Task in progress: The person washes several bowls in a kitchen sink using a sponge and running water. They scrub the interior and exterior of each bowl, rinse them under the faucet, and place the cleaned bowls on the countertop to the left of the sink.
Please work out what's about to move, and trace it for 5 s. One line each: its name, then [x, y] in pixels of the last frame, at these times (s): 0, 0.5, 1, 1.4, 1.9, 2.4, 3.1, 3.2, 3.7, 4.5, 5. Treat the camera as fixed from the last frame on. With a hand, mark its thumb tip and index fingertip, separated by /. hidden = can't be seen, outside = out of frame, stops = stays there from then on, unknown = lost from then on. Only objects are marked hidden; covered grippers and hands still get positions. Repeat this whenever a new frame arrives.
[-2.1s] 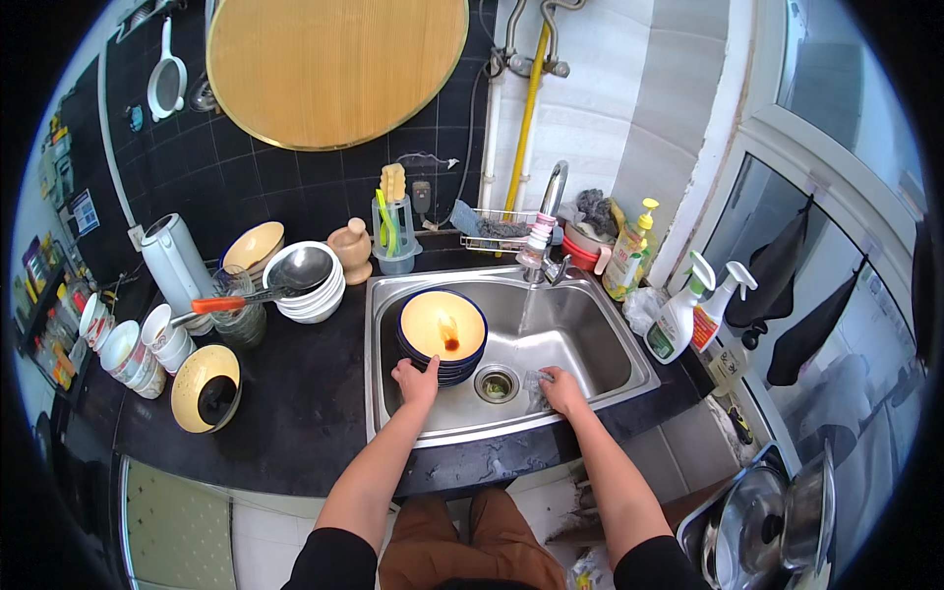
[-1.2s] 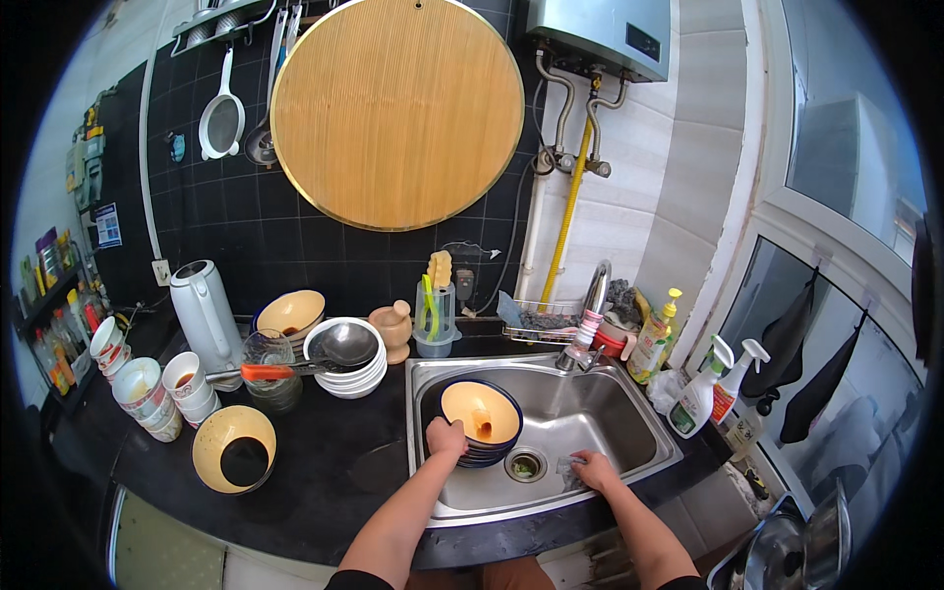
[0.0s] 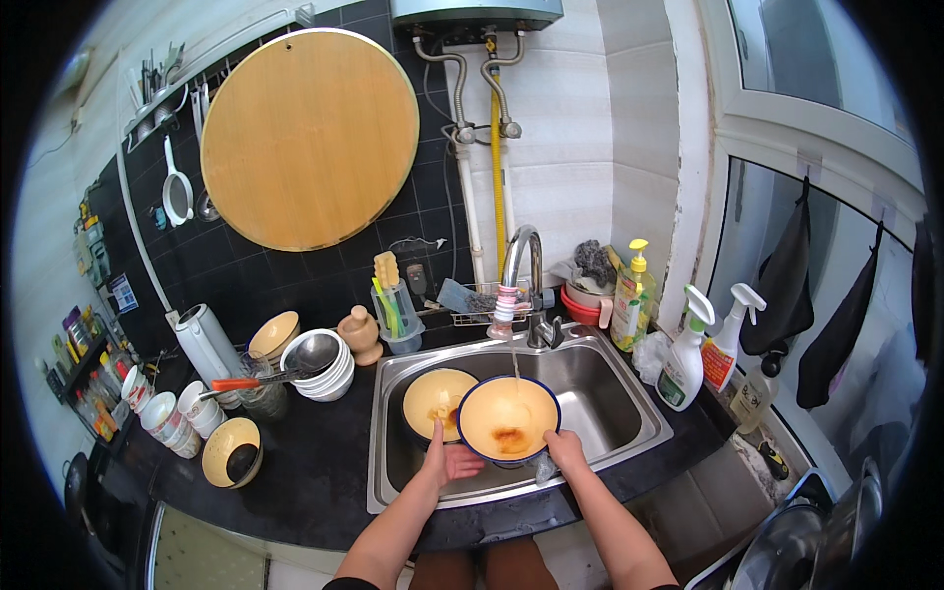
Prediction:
cream bowl with blue rim: [509, 419] [482, 415] [465, 416] [462, 413] [456, 412] [483, 418] [461, 411] [459, 409] [447, 407] [480, 409] [449, 412]
gray scouring sponge: [546, 466] [556, 418] [472, 401] [468, 394] [470, 398] [458, 367] [470, 432] [437, 430] [432, 435] [529, 387] [497, 391]
left hand: [441, 422]/[471, 445] [445, 419]/[463, 416] [429, 424]/[447, 420] [428, 425]/[442, 420] [425, 426]/[439, 419] [440, 427]/[459, 423] [423, 424]/[437, 416] [419, 424]/[436, 417] [411, 425]/[425, 418] [434, 413]/[460, 429] [393, 410]/[413, 407]
right hand: [547, 434]/[546, 444] [569, 413]/[568, 403] [473, 417]/[466, 411] [472, 422]/[465, 400] [472, 419]/[467, 410] [458, 391]/[450, 383] [478, 437]/[472, 432] [443, 449]/[431, 439] [430, 459]/[428, 444] [510, 379]/[510, 390] [491, 395]/[498, 388]

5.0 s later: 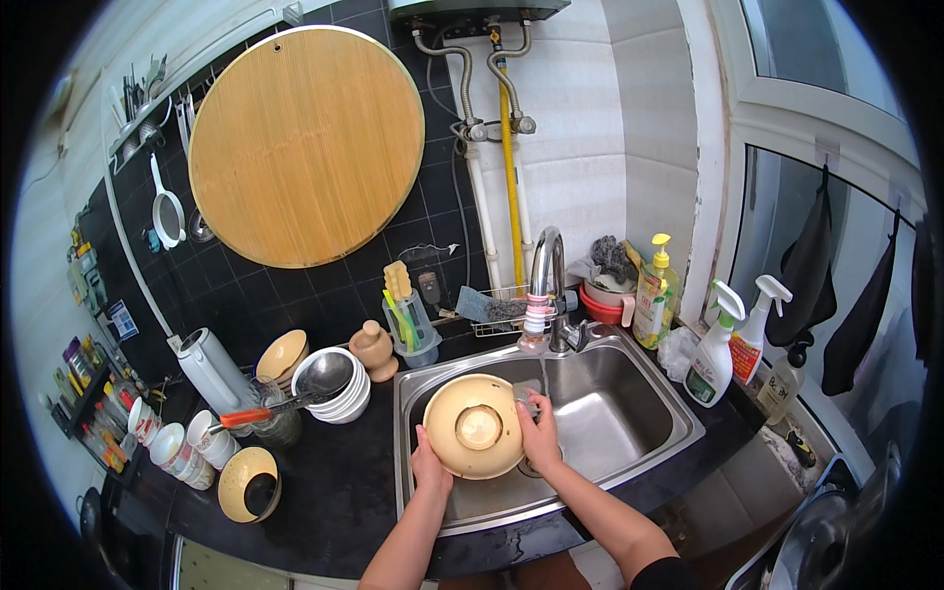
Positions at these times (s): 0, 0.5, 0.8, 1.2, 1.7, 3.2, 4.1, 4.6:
cream bowl with blue rim: [476, 426] [485, 426] [477, 410] [509, 400] [538, 386] [535, 412] [531, 409] [523, 402]
gray scouring sponge: [527, 401] [513, 398] [507, 416] [537, 405] [553, 403] [533, 370] [507, 380] [563, 380]
left hand: [418, 428]/[438, 423] [426, 427]/[447, 422] [429, 418]/[448, 410] [460, 410]/[479, 402] [491, 393]/[507, 384] [495, 401]/[519, 418] [491, 399]/[513, 405] [474, 404]/[494, 398]
right hand: [520, 406]/[527, 398] [517, 393]/[512, 379] [508, 425]/[515, 398] [536, 427]/[524, 402] [561, 425]/[548, 413] [535, 384]/[535, 368] [515, 399]/[500, 377] [562, 379]/[557, 367]

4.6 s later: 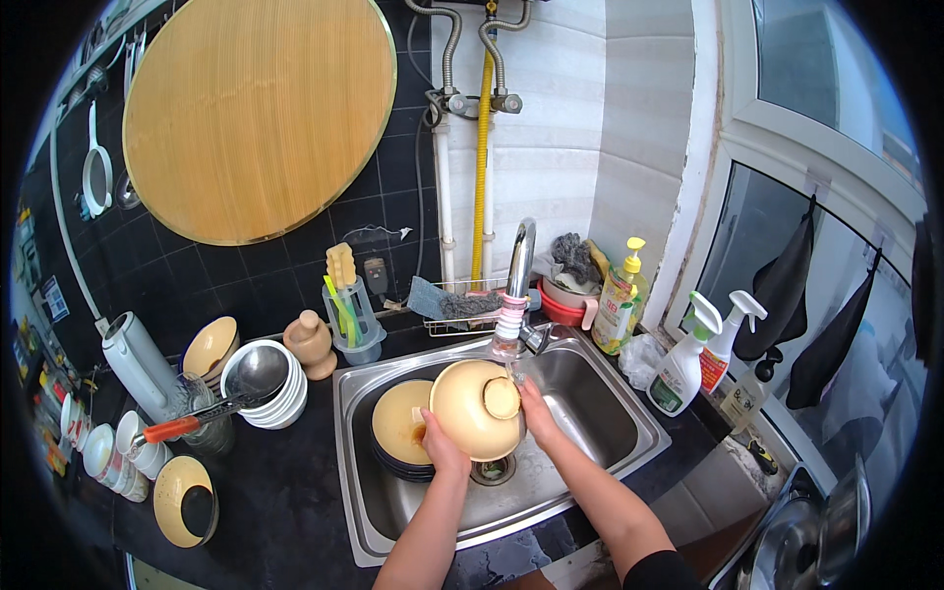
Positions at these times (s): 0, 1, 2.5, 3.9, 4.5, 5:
cream bowl with blue rim: [478, 409] [500, 418] [535, 419] [551, 444] stops
cream bowl with dark rim: [407, 420] [407, 420] [407, 420] [432, 417] [441, 412] [459, 414]
gray scouring sponge: [521, 385] [506, 369] [546, 393] [515, 416] [496, 406] [445, 443]
left hand: [424, 411]/[444, 403] [453, 407]/[467, 404] [479, 415]/[476, 408] [402, 435]/[387, 431] [429, 442]/[415, 425] [450, 451]/[443, 426]
right hand: [521, 385]/[513, 371] [496, 378]/[489, 369] [540, 405]/[546, 398] [504, 423]/[521, 415] [494, 425]/[499, 399] [451, 444]/[439, 437]

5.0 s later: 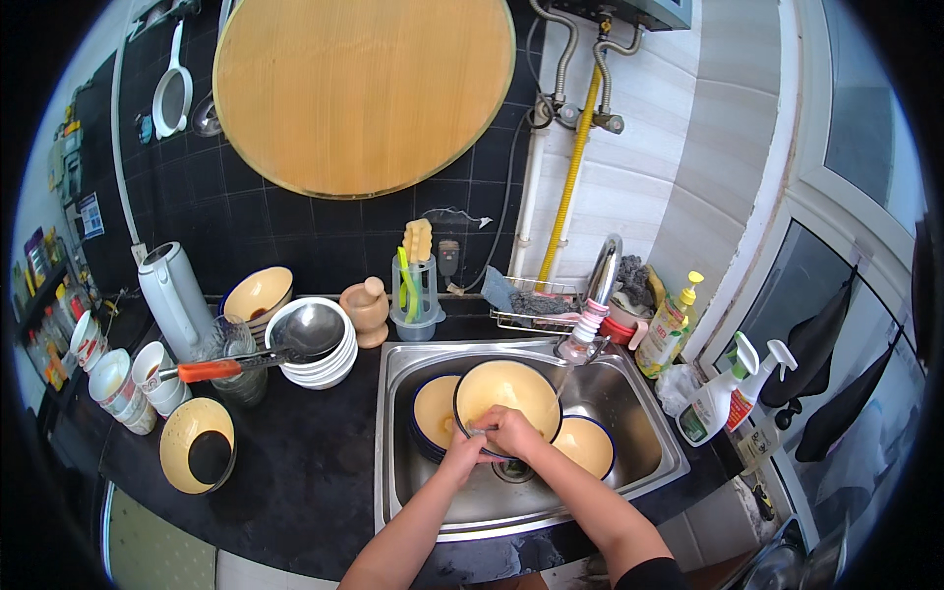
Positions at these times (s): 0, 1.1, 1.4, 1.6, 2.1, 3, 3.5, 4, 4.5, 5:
cream bowl with dark rim: [506, 406] [523, 413] [523, 414] [530, 421] [524, 417] [528, 417] [516, 403] [498, 392] [504, 404] [502, 405]
gray scouring sponge: [481, 432] [528, 393] [480, 423] [513, 377] [505, 379] [472, 398] [517, 391] [516, 421] [537, 417] [494, 440]
left hand: [486, 440]/[482, 416] [500, 444]/[494, 414] [497, 445]/[493, 418] [502, 448]/[503, 421] [498, 449]/[489, 417] [501, 448]/[494, 416] [494, 438]/[488, 412] [466, 414]/[461, 405] [475, 433]/[470, 412] [471, 436]/[470, 415]
right hand: [487, 434]/[477, 425] [530, 402]/[529, 392] [487, 427]/[478, 413] [515, 383]/[511, 377] [511, 383]/[504, 378] [495, 404]/[473, 385] [529, 400]/[527, 384] [509, 438]/[509, 430] [533, 431]/[536, 416] [495, 454]/[489, 437]

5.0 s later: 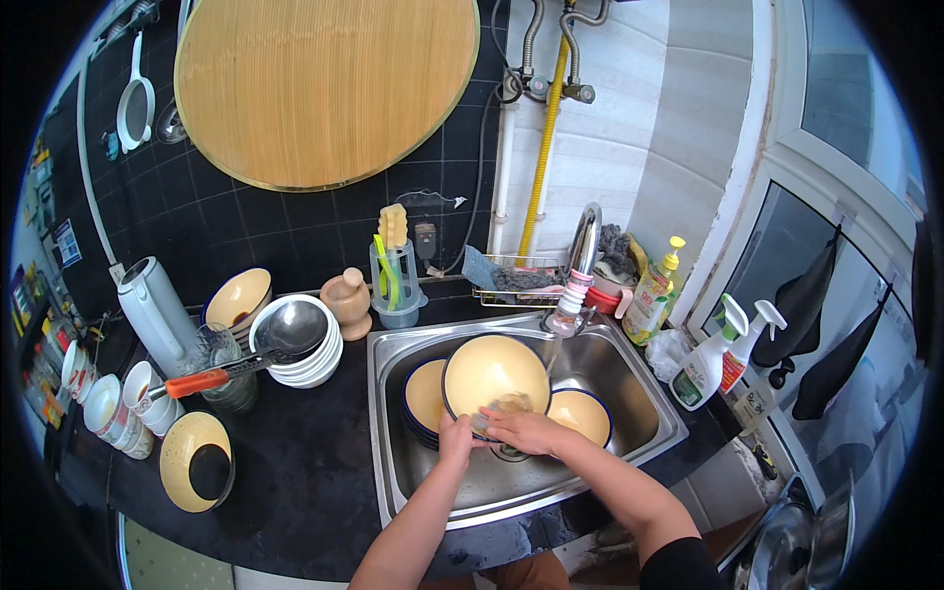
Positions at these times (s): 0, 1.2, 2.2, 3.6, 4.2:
cream bowl with dark rim: [496, 385] [522, 390] [533, 401] [515, 373] [507, 374]
gray scouring sponge: [491, 420] hidden [549, 357] [561, 366] [558, 373]
left hand: [468, 418]/[464, 398] [471, 393]/[485, 389] [505, 378]/[519, 398] [482, 376]/[498, 367] [463, 376]/[481, 369]
right hand: [493, 435]/[485, 418] [580, 360]/[558, 368] [549, 355]/[541, 341] [555, 374]/[566, 355] [557, 376]/[562, 364]

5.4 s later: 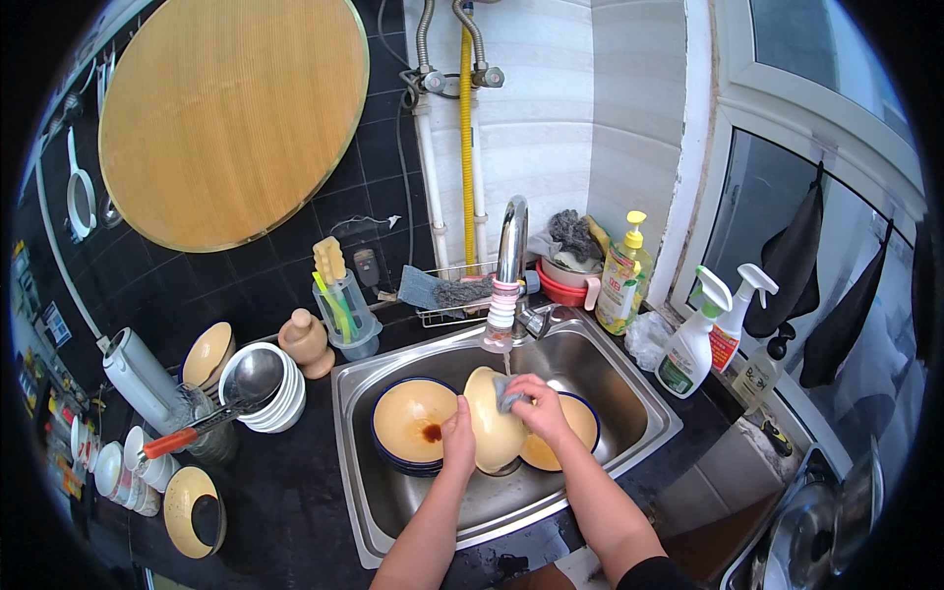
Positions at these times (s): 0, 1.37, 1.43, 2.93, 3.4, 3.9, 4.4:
cream bowl with dark rim: [494, 419] [526, 393] [529, 397] [550, 434] stops
cream bowl with blue rim: [415, 419] [415, 419] [415, 419] [424, 430] [481, 416] [515, 407] [503, 409]
gray scouring sponge: [507, 392] [550, 379] [547, 386] [519, 434] [517, 423] [487, 403] [484, 426]
left hand: [457, 397]/[484, 408] [451, 398]/[459, 395] [451, 401]/[458, 397] [399, 438]/[396, 441] [443, 429]/[438, 431] [495, 442]/[494, 419] [499, 442]/[492, 420]
right hand: [513, 403]/[508, 395] [548, 387]/[542, 364] [546, 397]/[538, 372] [520, 445]/[529, 425] [521, 427]/[521, 409] [505, 429]/[494, 408] [503, 438]/[498, 429]

